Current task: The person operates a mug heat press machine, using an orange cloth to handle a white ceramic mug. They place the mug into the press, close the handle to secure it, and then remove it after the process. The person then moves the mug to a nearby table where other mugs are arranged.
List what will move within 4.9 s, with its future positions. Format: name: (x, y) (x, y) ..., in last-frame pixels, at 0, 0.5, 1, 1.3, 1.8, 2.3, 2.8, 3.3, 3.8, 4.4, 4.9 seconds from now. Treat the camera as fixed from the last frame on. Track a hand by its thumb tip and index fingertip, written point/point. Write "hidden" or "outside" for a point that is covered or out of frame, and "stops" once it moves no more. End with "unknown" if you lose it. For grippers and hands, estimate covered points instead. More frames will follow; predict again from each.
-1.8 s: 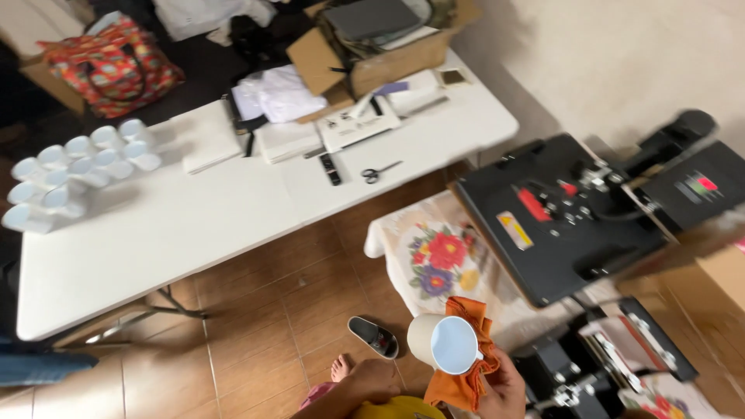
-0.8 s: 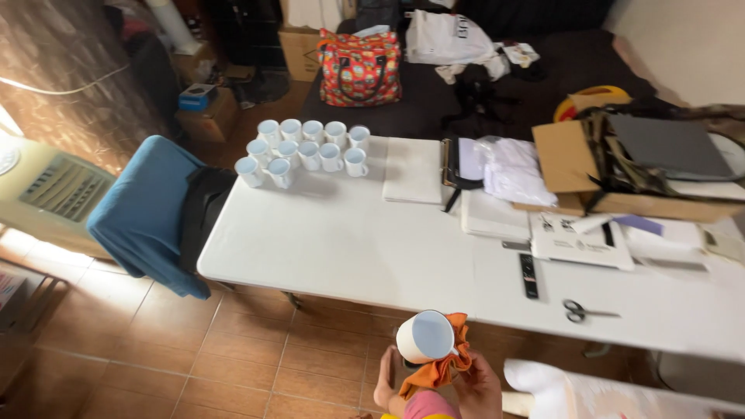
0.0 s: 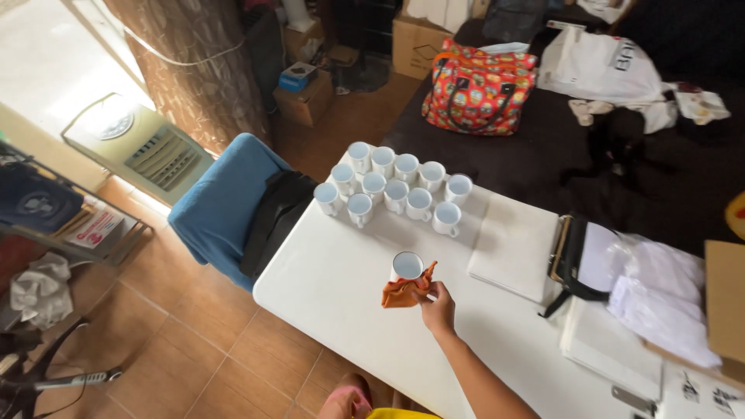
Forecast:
white ceramic mug: (406, 269) (386, 228) (393, 223) stops
orange cloth: (407, 291) (387, 249) (389, 255) (406, 327) outside outside outside outside outside outside outside
right hand: (410, 293)/(424, 288) (386, 251)/(403, 248) (396, 257)/(404, 259) (413, 332)/(421, 337) outside outside outside outside outside outside outside

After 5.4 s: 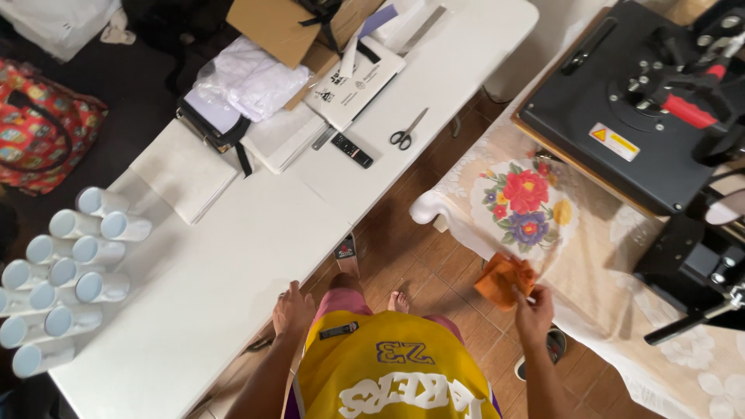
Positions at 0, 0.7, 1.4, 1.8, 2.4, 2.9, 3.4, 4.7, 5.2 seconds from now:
orange cloth: (505, 279) (553, 379) (736, 414) (701, 403) outside outside outside outside outside
left hand: (307, 296)/(298, 287) (443, 303)/(444, 302) (591, 324)/(583, 322) (641, 312)/(634, 308) (652, 325)/(639, 314) (676, 343)/(655, 329) (665, 327)/(645, 314) outside outside
right hand: (516, 286)/(525, 288) (560, 392)/(566, 395) outside (712, 418)/outside outside outside outside outside unknown

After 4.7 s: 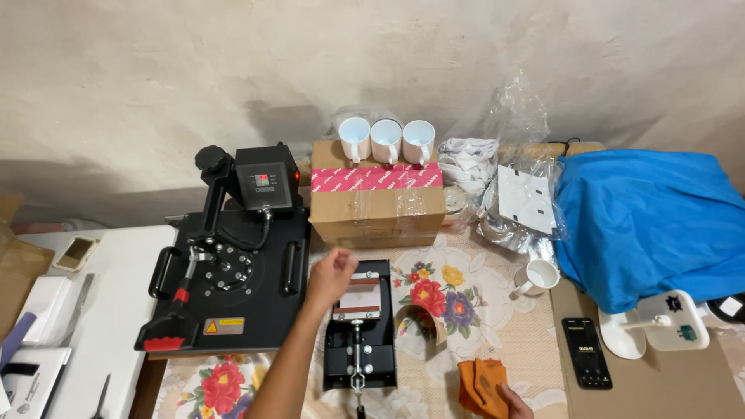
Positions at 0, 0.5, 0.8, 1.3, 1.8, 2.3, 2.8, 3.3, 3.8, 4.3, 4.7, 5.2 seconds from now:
orange cloth: (483, 388) (500, 386) (510, 385) (526, 384) stops
white ceramic mug: (355, 139) (355, 139) (355, 135) (339, 148) (418, 357) (414, 350) (403, 389) (398, 399) (425, 388) (474, 368) (479, 367) (448, 368)
curled brown wrap sheet: (421, 327) (421, 327) (421, 327) (421, 327) (422, 314) (436, 336) (423, 375) (410, 398) (434, 391) (477, 368) (483, 367) (454, 368)
left hand: (354, 261)/(352, 259) (368, 174)/(350, 166) (369, 158)/(358, 155) (335, 177)/(330, 178) (403, 378)/(395, 382) (408, 360)/(397, 365) (394, 388)/(379, 396) (384, 402)/(370, 418) (414, 391)/(404, 402) (482, 391)/(459, 371) (472, 377)/(460, 380) (432, 379)/(422, 375)

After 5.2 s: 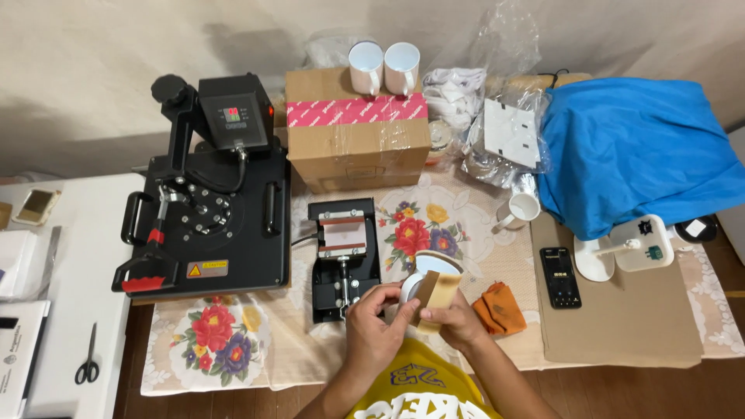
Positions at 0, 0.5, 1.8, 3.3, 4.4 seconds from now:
white ceramic mug: (431, 291) (409, 292) (379, 271) (394, 290) (433, 270)
curled brown wrap sheet: (436, 292) (409, 293) (373, 268) (395, 301) (431, 281)
left hand: (415, 302)/(406, 299) (379, 304)/(378, 278) (381, 267)/(372, 252) (412, 303)/(388, 256) (284, 147)/(247, 123)
right hand: (421, 313)/(414, 285) (430, 294)/(401, 284) (394, 289)/(400, 278) (418, 300)/(425, 286) (448, 288)/(455, 277)

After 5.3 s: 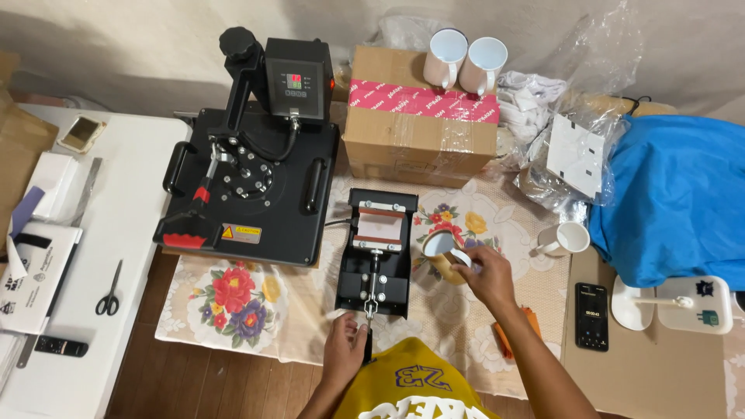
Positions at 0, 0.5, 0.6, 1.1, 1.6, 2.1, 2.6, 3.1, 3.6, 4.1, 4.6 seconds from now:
white ceramic mug: (445, 254) (437, 260) (437, 261) (432, 261) (421, 244) (414, 233) (410, 232) (403, 231) (390, 229) (384, 229) (373, 229)
curled brown wrap sheet: (445, 262) (437, 267) (437, 268) (431, 267) (420, 251) (414, 241) (410, 239) (404, 237) (390, 233) (384, 232) (373, 232)
left hand: (365, 327)/(355, 315) (388, 337)/(376, 342) (389, 340)/(376, 343) (374, 365)/(369, 349) (368, 360)/(362, 355) (375, 355)/(368, 352) stops
right hand: (450, 268)/(459, 258) (442, 269)/(453, 260) (441, 269)/(453, 262) (435, 266)/(444, 262) (426, 253)/(431, 249) (421, 241)/(422, 232) (419, 239)/(422, 232) (413, 239)/(414, 232) (401, 233)/(403, 229) (384, 234)/(397, 229) (365, 235)/(388, 229)

